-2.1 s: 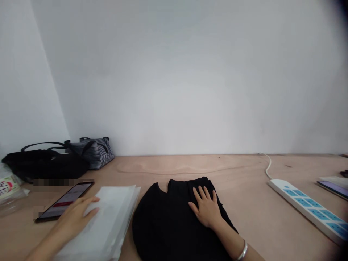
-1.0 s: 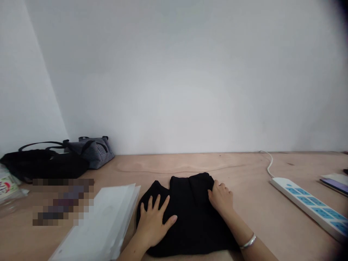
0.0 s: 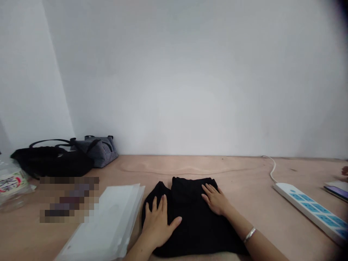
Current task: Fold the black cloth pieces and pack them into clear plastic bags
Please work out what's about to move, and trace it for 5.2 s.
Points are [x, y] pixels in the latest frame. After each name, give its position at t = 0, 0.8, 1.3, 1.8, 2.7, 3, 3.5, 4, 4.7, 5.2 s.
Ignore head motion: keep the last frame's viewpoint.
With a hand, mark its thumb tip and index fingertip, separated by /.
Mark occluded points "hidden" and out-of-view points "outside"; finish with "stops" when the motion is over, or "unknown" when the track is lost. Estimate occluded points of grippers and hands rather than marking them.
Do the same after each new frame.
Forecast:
black cloth balaclava: [189, 219] [194, 220] [194, 218] [190, 215] [194, 216] [191, 216] [190, 216] [189, 214] [181, 168] [181, 165]
stack of black cloth pieces: [189, 225] [189, 225] [189, 225] [189, 225] [189, 225] [189, 225] [190, 222] [189, 220] [181, 170] [181, 167]
left hand: [180, 216]/[165, 196] [193, 204]/[183, 186] [182, 202]/[171, 188] [167, 178]/[166, 174] [161, 240]/[162, 237] [177, 212]/[172, 196] [178, 216]/[170, 197] [161, 242]/[168, 220] [171, 178]/[169, 173] [168, 177]/[172, 172]

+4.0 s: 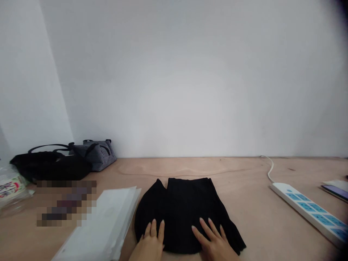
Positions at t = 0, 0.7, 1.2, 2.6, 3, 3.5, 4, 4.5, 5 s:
black cloth balaclava: [184, 216] [178, 169] [178, 167] [183, 221] [186, 225] [186, 224] [184, 221] [181, 220] [185, 221]
stack of black cloth pieces: [184, 222] [178, 172] [178, 168] [180, 169] stops
left hand: [155, 244]/[163, 222] [168, 180]/[166, 176] [165, 179]/[168, 174] outside/[174, 233] [170, 205]/[168, 201] [171, 197]/[170, 199] [167, 189]/[167, 188] [157, 196]/[156, 194] [181, 203]/[182, 192]
right hand: [203, 251]/[191, 229] [186, 182]/[182, 175] [189, 178]/[186, 176] [206, 252]/[199, 225] [212, 200]/[209, 193] [209, 193]/[212, 196] [206, 188]/[208, 186] [191, 211]/[190, 197] [193, 198]/[193, 187]

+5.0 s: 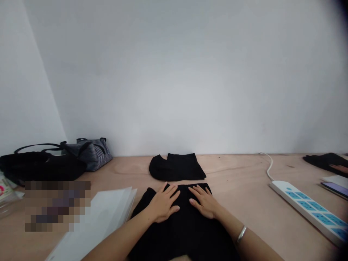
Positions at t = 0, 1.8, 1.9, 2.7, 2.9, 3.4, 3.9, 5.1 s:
black cloth balaclava: [182, 223] hidden [181, 229] [181, 212] [181, 212] [181, 211] [188, 206] [183, 208]

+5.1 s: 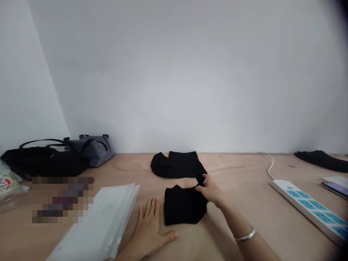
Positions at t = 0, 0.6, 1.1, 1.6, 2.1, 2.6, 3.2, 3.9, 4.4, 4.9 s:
black cloth balaclava: [185, 204] [176, 205] [181, 203] [183, 208] [183, 215] [181, 221] [197, 205] [196, 201] [191, 203] [193, 208]
clear plastic zip bag: [98, 220] [98, 220] [98, 220] [98, 220] [98, 220] [98, 220] [103, 216] [160, 216] [163, 212] [162, 213]
left hand: [174, 234]/[157, 201] [170, 233]/[156, 194] [175, 207]/[181, 203] [179, 240]/[184, 214] [172, 200]/[173, 193] [176, 210]/[178, 197] [127, 198]/[124, 202] [175, 202]/[175, 208] [175, 203]/[178, 209] [175, 200]/[178, 206]
right hand: [199, 187]/[202, 175] [175, 221]/[167, 191] [187, 214]/[186, 205] [193, 229]/[187, 214] [194, 201]/[189, 192] [187, 222]/[178, 206] [192, 201]/[198, 198] [191, 216]/[187, 196] [182, 218]/[181, 196] [183, 219]/[178, 199]

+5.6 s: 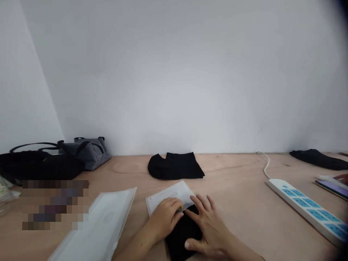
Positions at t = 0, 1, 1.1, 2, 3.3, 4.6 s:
black cloth balaclava: [184, 232] [178, 219] [177, 219] [178, 214] [180, 206] [233, 204]
clear plastic zip bag: [170, 202] [169, 199] [169, 199] [174, 205] [180, 204] [233, 204]
left hand: [182, 214]/[185, 213] [177, 230]/[183, 207] [176, 236]/[183, 207] [169, 215]/[176, 208] [153, 217]/[157, 225] [167, 206]/[165, 199]
right hand: [188, 249]/[184, 211] [185, 226]/[182, 209] [186, 220]/[182, 211] [193, 211]/[191, 209] [210, 222]/[210, 228] [204, 197]/[215, 189]

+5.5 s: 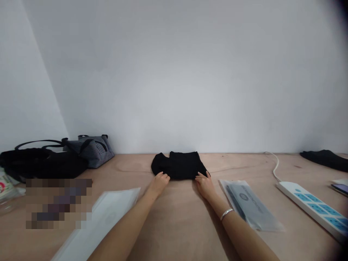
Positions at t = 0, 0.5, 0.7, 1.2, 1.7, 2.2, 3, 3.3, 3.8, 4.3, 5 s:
black cloth balaclava: [180, 166] [185, 220] [187, 222] [189, 231] [189, 241] [186, 213] [185, 212] [185, 211] [191, 209] [193, 207] [195, 208]
left hand: [172, 182]/[173, 179] [163, 242]/[170, 238] [174, 228]/[177, 211] outside/[179, 226] outside [156, 194]/[157, 192] [181, 210]/[175, 195] [173, 203]/[169, 193] [154, 210]/[150, 200] [164, 197]/[161, 184] [178, 203]/[175, 188]
right hand: [199, 181]/[194, 182] [215, 243]/[205, 232] [201, 222]/[195, 206] [211, 254]/[201, 223] outside [214, 192]/[205, 189] [189, 216]/[189, 197] [194, 215]/[194, 197] [173, 221]/[172, 202] [166, 215]/[169, 193] [210, 204]/[214, 187]

